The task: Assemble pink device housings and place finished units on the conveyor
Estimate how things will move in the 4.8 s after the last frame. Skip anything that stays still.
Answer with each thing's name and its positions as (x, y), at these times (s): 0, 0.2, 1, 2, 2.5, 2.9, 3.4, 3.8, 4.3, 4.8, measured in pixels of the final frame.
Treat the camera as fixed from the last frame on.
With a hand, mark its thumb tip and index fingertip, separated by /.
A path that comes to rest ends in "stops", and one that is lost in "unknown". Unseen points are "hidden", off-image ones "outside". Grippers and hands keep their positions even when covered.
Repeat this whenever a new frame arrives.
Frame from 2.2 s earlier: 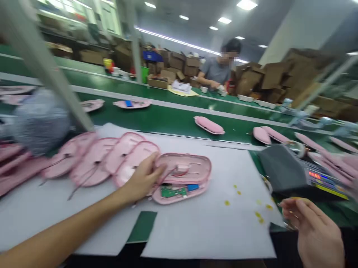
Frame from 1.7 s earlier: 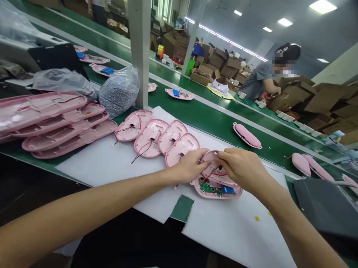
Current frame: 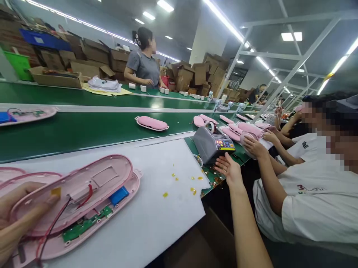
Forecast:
pink housing cover with wires: hidden hidden (77, 190) (89, 228) (124, 139) (133, 134) stops
pink housing base with battery and circuit board: (92, 222) (92, 222) (92, 222) (80, 255) (120, 145) (133, 140) stops
pink housing cover with wires: (28, 182) (28, 182) (28, 182) (28, 182) (28, 182) (28, 182) (5, 241) (81, 183) (133, 197) (65, 224)
pink housing base with battery and circuit board: (23, 115) (23, 115) (23, 115) (23, 115) (23, 115) (48, 123) (92, 254) outside outside outside
right hand: (227, 155)/(220, 158) (222, 161)/(222, 163) (21, 248)/(40, 249) (105, 251)/(79, 215) (85, 128)/(100, 128) (66, 117)/(72, 118) (100, 211)/(102, 210) (76, 190)/(90, 173) (132, 188)/(139, 191) (59, 247)/(82, 218)

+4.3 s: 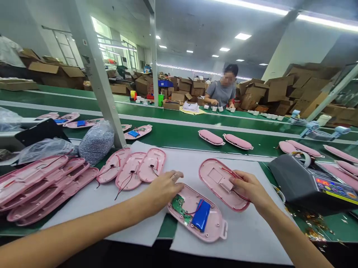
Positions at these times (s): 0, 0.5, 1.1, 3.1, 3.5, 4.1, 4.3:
pink housing cover with wires: (224, 184) (198, 179) (199, 186) hidden (187, 181) (183, 190) (181, 190)
left hand: (173, 188)/(184, 190) (171, 195)/(176, 193) (178, 187)/(174, 181) unknown
right hand: (227, 177)/(228, 182) (194, 189)/(197, 182) (193, 196)/(201, 178) (333, 193)/(322, 198) (328, 201)/(330, 203) (183, 181)/(186, 184) (181, 182)/(185, 183)

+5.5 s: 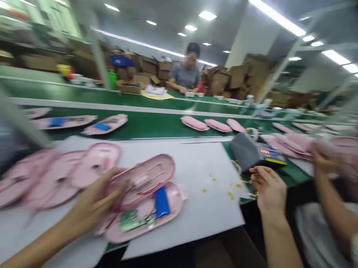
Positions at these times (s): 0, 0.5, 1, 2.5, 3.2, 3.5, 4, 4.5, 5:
pink housing cover with wires: hidden (95, 193) (56, 216) (162, 131) (172, 131) stops
pink housing base with battery and circuit board: (145, 214) (145, 214) (145, 214) (163, 138) (170, 137) stops
pink housing cover with wires: (96, 165) (96, 165) (96, 165) (96, 165) (42, 177) (45, 179) (51, 230) (181, 164) (179, 168)
pink housing base with battery and circuit board: (105, 124) (105, 124) (105, 124) (105, 124) (105, 124) (96, 136) (139, 205) (129, 209) (148, 204)
small piece of yellow tape: hidden (114, 188) (100, 198) hidden hidden hidden hidden hidden hidden
right hand: (252, 167)/(251, 167) (120, 208)/(121, 213) (112, 207)/(118, 212) (168, 142)/(176, 132) (128, 129)/(132, 129) (115, 132)/(121, 134) (154, 175)/(151, 179) (182, 157)/(181, 150) (182, 163)/(185, 154)

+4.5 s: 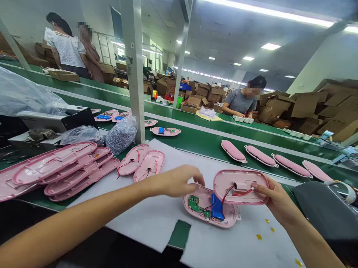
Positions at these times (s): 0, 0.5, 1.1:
pink housing cover with wires: (242, 187) (238, 189) (219, 185)
left hand: (200, 184)/(206, 186) (202, 183)/(206, 183) (202, 181)/(201, 175)
right hand: (248, 180)/(243, 173) (247, 186)/(246, 178) (231, 184)/(233, 174)

